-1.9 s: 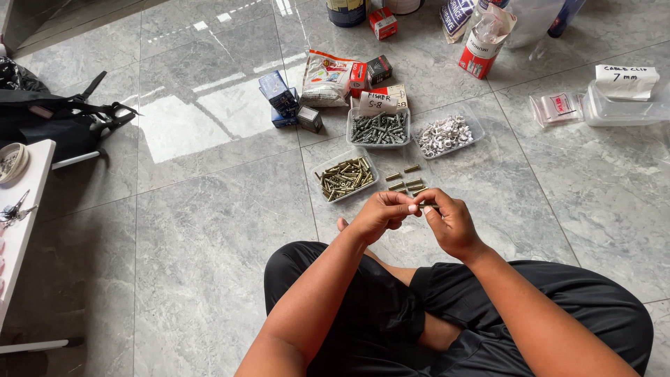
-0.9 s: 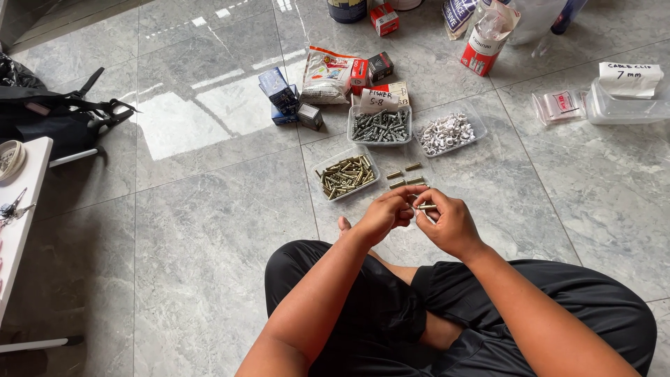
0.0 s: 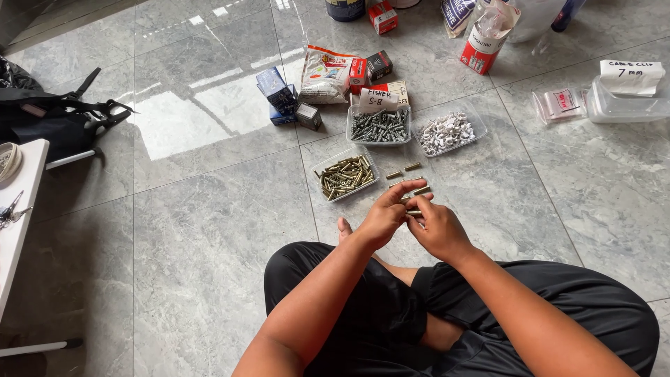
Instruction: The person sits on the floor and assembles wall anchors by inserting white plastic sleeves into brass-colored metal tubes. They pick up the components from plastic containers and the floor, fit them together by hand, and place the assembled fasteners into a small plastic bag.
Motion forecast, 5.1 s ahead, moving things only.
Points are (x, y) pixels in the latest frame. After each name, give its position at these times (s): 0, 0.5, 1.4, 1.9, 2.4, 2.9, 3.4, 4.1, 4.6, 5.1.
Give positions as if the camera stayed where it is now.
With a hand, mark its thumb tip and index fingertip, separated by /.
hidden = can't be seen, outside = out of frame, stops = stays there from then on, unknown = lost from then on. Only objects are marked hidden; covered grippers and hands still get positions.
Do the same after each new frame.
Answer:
brass anchor bolt: (415, 213) (419, 207) (425, 203) (422, 199) (422, 201) (423, 198) stops
left hand: (405, 216)/(423, 180) (409, 204)/(421, 181) (417, 203)/(417, 203) (418, 202)/(415, 196) (417, 204)/(414, 199) (418, 202)/(414, 196) (421, 202)/(417, 194) (420, 203)/(416, 195) (418, 201)/(413, 195) (414, 200)/(411, 193)
right hand: (404, 217)/(406, 210) (408, 212)/(410, 203) (420, 206)/(417, 196) (432, 202)/(416, 193) (429, 193)/(429, 212) (432, 194)/(427, 213) (433, 191)/(427, 209) (428, 196)/(422, 211) (435, 194)/(428, 205) (434, 190)/(431, 216)

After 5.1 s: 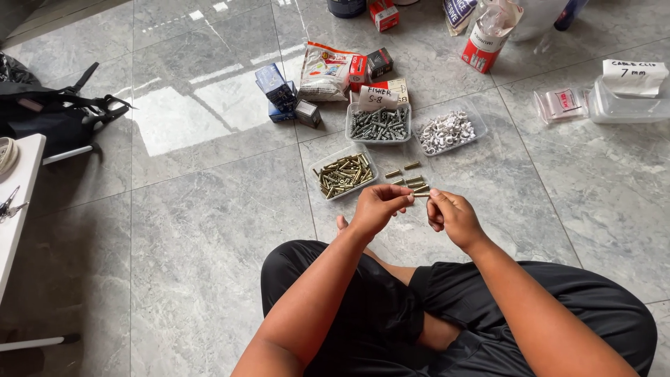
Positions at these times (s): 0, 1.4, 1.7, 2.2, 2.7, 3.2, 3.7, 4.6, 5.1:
left hand: (413, 200)/(410, 193) (409, 194)/(407, 195) (411, 192)/(408, 193) (412, 193)/(410, 192) (417, 196)/(413, 193) (413, 194)/(414, 212) (416, 197)/(412, 219) (423, 238)/(406, 239) (427, 240)/(411, 241)
right hand: (432, 190)/(429, 216) (430, 189)/(429, 217) (428, 190)/(426, 212) (429, 190)/(425, 215) (421, 195)/(419, 211) (418, 207)/(413, 198) (419, 199)/(415, 204) (438, 201)/(438, 199) (432, 202)/(432, 200)

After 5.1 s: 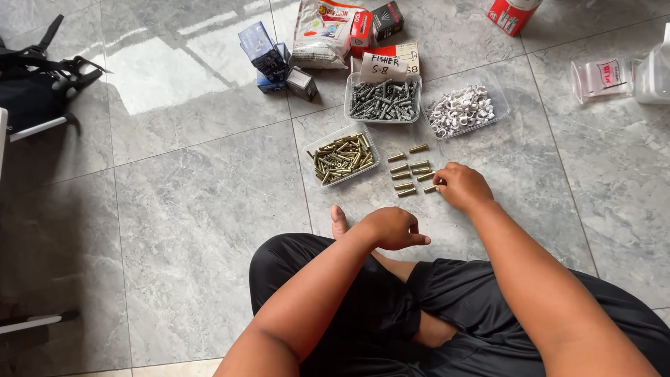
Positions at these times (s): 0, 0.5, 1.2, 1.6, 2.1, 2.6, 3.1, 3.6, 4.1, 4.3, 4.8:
small clear plastic bag: hidden hidden hidden hidden hidden hidden hidden outside outside outside (522, 84)
left hand: (429, 240)/(412, 237) (429, 241)/(412, 238) (428, 242)/(412, 237) (428, 241)/(411, 237) (428, 241)/(410, 237) (427, 240)/(409, 236) (429, 242)/(411, 238) (439, 239)/(419, 239) (438, 237)/(421, 239) (435, 240)/(418, 243) (442, 214)/(433, 204)
right hand: (438, 189)/(438, 187) (438, 188)/(438, 185) (440, 189)/(439, 183) (439, 191)/(438, 184) (438, 189)/(437, 185) (438, 190)/(438, 184) (442, 173)/(445, 174) outside outside outside (545, 53)/(537, 51)

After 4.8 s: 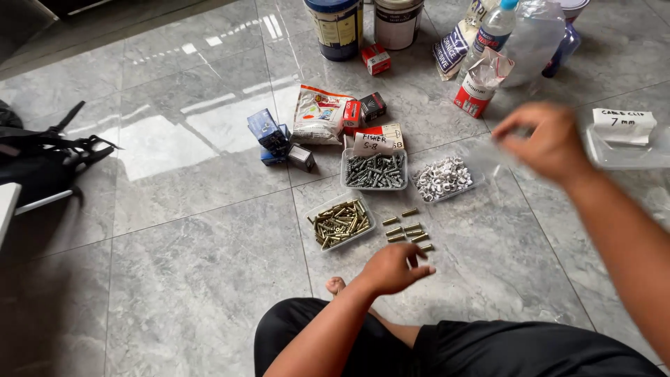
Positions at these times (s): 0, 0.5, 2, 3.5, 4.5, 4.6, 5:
small clear plastic bag: (488, 159) (426, 266) (417, 265) (413, 269) (404, 251) stops
left hand: (435, 270)/(426, 261) (424, 269)/(420, 278) (430, 285)/(408, 255) (415, 285)/(405, 276) (417, 263)/(403, 254) (417, 263)/(405, 254) (408, 265)/(411, 251)
right hand: (502, 137)/(495, 135) (430, 256)/(429, 242) (420, 262)/(426, 265) (418, 267)/(422, 267) (432, 266)/(428, 249) (432, 269)/(427, 252) (435, 263)/(436, 259)

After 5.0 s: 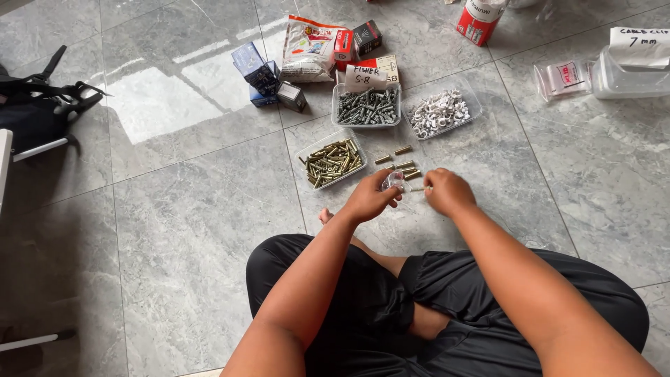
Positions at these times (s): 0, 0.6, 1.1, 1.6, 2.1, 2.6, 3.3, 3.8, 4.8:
brass anchor bolt: (419, 190) (405, 182) (399, 185) (394, 191) (384, 196) (384, 196) (385, 196) (386, 200) (385, 202)
brass anchor bolt: (412, 176) (412, 176) (412, 176) (412, 176) (412, 176) (412, 176) (416, 187) (409, 208) (412, 195)
left hand: (398, 192)/(402, 179) (401, 194)/(407, 195) (397, 186)/(402, 199) (397, 184)/(396, 187) (399, 178)/(398, 182) (396, 180)/(392, 178) stops
right hand: (428, 193)/(429, 189) (408, 185)/(404, 179) (405, 186)/(402, 181) (397, 194)/(400, 183) (397, 196)/(398, 188) (412, 180)/(415, 170) (427, 199)/(424, 175) (418, 214)/(422, 202) (418, 194)/(416, 189)

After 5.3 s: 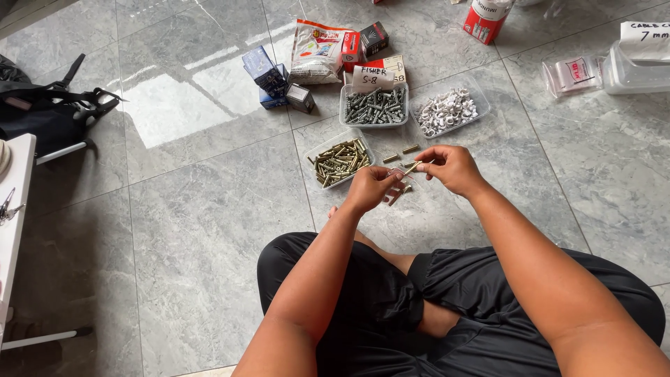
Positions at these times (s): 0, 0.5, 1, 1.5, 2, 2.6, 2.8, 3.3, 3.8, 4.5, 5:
brass anchor bolt: (415, 169) (415, 169) (415, 169) (415, 169) (416, 172) (417, 186) (418, 182) (423, 164) (411, 170) (397, 176) hidden
right hand: (418, 170)/(418, 157) (406, 176)/(408, 170) (400, 188)/(400, 183) (418, 168)/(421, 166) (425, 197)/(420, 170) (424, 194)/(427, 181) (428, 190)/(431, 184) (437, 162)/(441, 166) (417, 169)/(415, 167) (406, 169)/(406, 165) (403, 172)/(403, 173)

